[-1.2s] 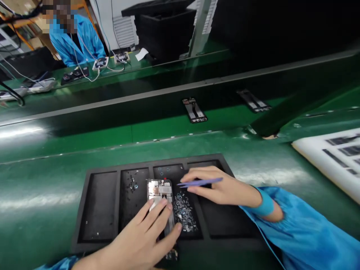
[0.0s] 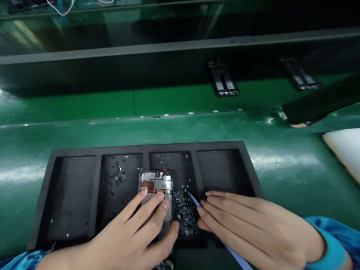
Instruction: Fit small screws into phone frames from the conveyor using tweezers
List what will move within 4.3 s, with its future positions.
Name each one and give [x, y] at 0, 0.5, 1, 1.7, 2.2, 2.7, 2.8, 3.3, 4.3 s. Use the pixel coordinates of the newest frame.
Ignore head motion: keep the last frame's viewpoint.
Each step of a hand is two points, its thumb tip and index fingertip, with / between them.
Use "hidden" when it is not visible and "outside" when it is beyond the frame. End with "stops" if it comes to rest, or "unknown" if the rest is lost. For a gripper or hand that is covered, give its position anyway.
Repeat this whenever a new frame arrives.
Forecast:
purple tweezers: [218, 231] [218, 232] [302, 195] [146, 153] [175, 179] [173, 155] [147, 158] [116, 169] [164, 161]
phone frame with black ribbon cable: [156, 216] [156, 217] [157, 222] [157, 218] [155, 214] [150, 213] [150, 215] [151, 215] [148, 223]
left hand: outside/[175, 225] outside/[175, 225] outside/[176, 228] outside/[173, 227] outside/[172, 229] [149, 260]/[169, 234] [148, 260]/[168, 234] [149, 258]/[166, 233] [148, 230]/[143, 191]
right hand: [222, 239]/[197, 227] [227, 240]/[193, 224] [252, 177]/[228, 184] [135, 164]/[137, 166] [170, 181]/[175, 185] [144, 173]/[150, 171] [127, 172]/[130, 170] [107, 175]/[102, 178] [142, 167]/[163, 183]

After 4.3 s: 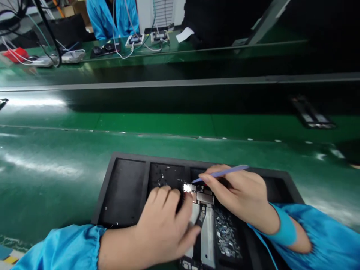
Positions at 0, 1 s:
purple tweezers: [220, 173] [224, 157]
left hand: [199, 231]/[192, 197] [190, 209]/[188, 185]
right hand: [200, 175]/[218, 192] [215, 151]/[220, 174]

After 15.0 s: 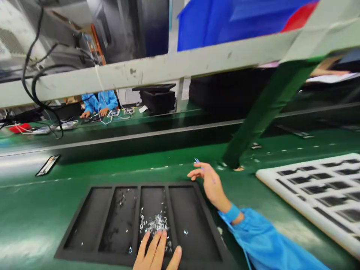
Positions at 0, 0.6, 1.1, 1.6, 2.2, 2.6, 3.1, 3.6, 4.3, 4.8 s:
purple tweezers: [204, 169] [187, 193] [185, 196] [185, 195] [181, 222] [181, 221] [179, 220] [183, 210] [178, 205] [179, 205]
left hand: [170, 259]/[178, 250] [155, 241]/[165, 243] [153, 202]/[158, 198] outside/[165, 220] [161, 263]/[164, 249] [160, 261]/[162, 244] [161, 260]/[162, 242] [161, 261]/[162, 242] [162, 266]/[164, 246] [162, 265]/[164, 246]
right hand: [206, 167]/[194, 168] [179, 186]/[173, 190] [178, 189]/[172, 194] [183, 191]/[174, 194] [174, 217]/[170, 217] [174, 217]/[169, 215] [172, 217]/[168, 215] [171, 209]/[172, 210] [166, 207]/[168, 209] [169, 206]/[170, 210]

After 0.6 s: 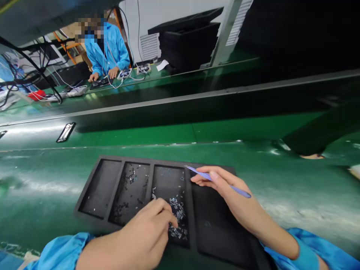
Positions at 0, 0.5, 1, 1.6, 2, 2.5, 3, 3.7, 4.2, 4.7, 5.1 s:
purple tweezers: [218, 181] [215, 185] [216, 185] [204, 215] [204, 213] [201, 212] [209, 203] [201, 194] [203, 194] [205, 195] [204, 211]
left hand: [166, 229]/[179, 232] [166, 184]/[173, 179] [188, 259]/[180, 204] [172, 247]/[176, 234] [171, 245]/[175, 228] [172, 244]/[174, 226] [171, 244]/[174, 225] [172, 246]/[177, 229] stops
right hand: [208, 171]/[195, 173] [205, 175]/[193, 178] [214, 180]/[196, 179] [193, 205]/[188, 205] [193, 204]/[187, 202] [191, 204]/[185, 202] [191, 198]/[192, 198] [184, 192]/[185, 194] [188, 192]/[188, 195] [189, 193]/[189, 194] [190, 204]/[184, 201]

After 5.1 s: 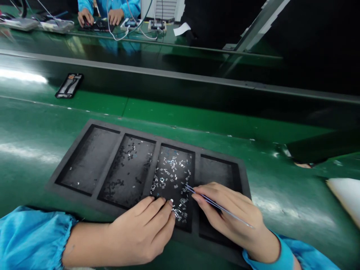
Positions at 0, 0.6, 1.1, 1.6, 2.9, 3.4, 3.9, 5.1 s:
purple tweezers: [218, 206] [212, 216] [206, 223] [235, 190] hidden hidden [302, 169] [243, 185]
phone frame with black ribbon cable: [69, 86] [69, 86] [69, 86] [69, 86] hidden hidden hidden [211, 224]
right hand: [198, 195]/[194, 192] [196, 202]/[190, 198] [192, 207]/[184, 196] [208, 183]/[201, 187] [227, 178]/[218, 175] unknown

